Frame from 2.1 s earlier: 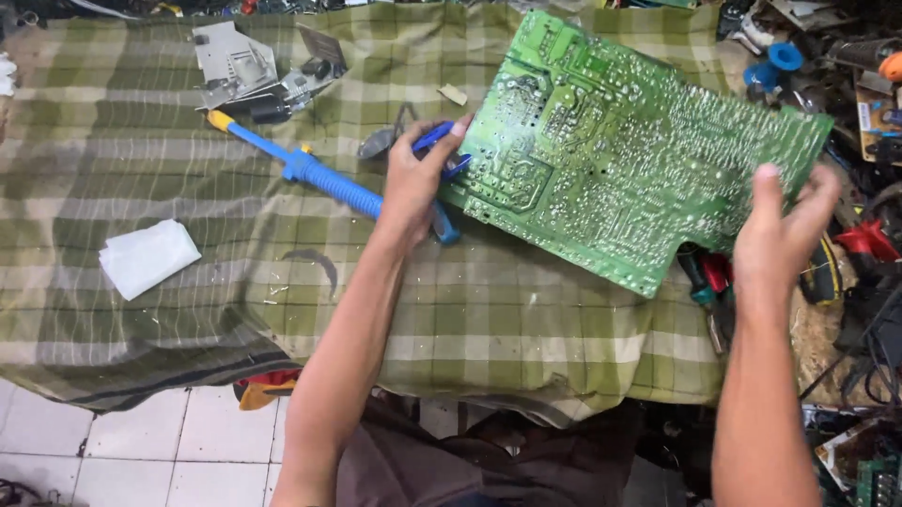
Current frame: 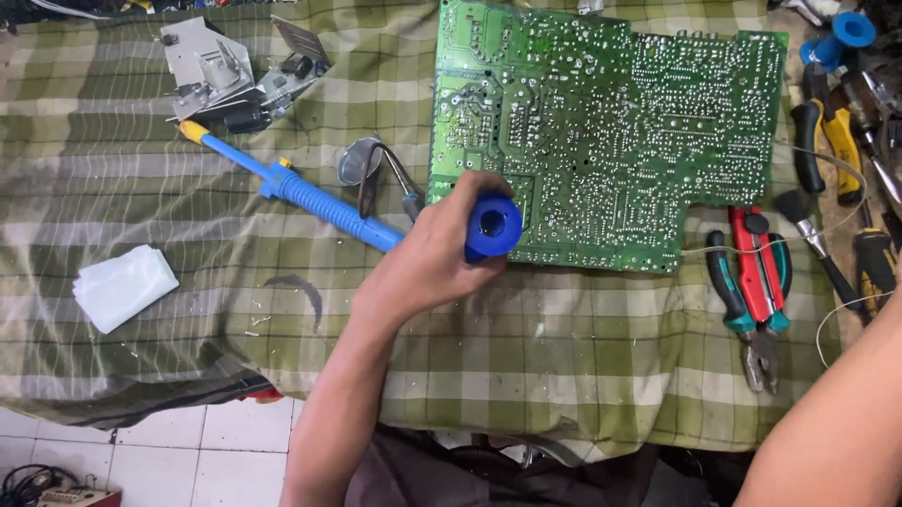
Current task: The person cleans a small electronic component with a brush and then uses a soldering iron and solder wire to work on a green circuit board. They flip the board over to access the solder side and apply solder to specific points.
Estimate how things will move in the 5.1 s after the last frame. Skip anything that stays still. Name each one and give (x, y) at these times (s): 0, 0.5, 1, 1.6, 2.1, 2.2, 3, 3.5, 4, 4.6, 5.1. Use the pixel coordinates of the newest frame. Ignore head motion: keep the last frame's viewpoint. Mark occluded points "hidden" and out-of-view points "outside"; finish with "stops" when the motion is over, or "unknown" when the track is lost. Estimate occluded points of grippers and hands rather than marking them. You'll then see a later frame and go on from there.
orange-handled soldering iron: hidden hidden (777, 335) (631, 347) (624, 344) (623, 343) (609, 347) (605, 352) stops

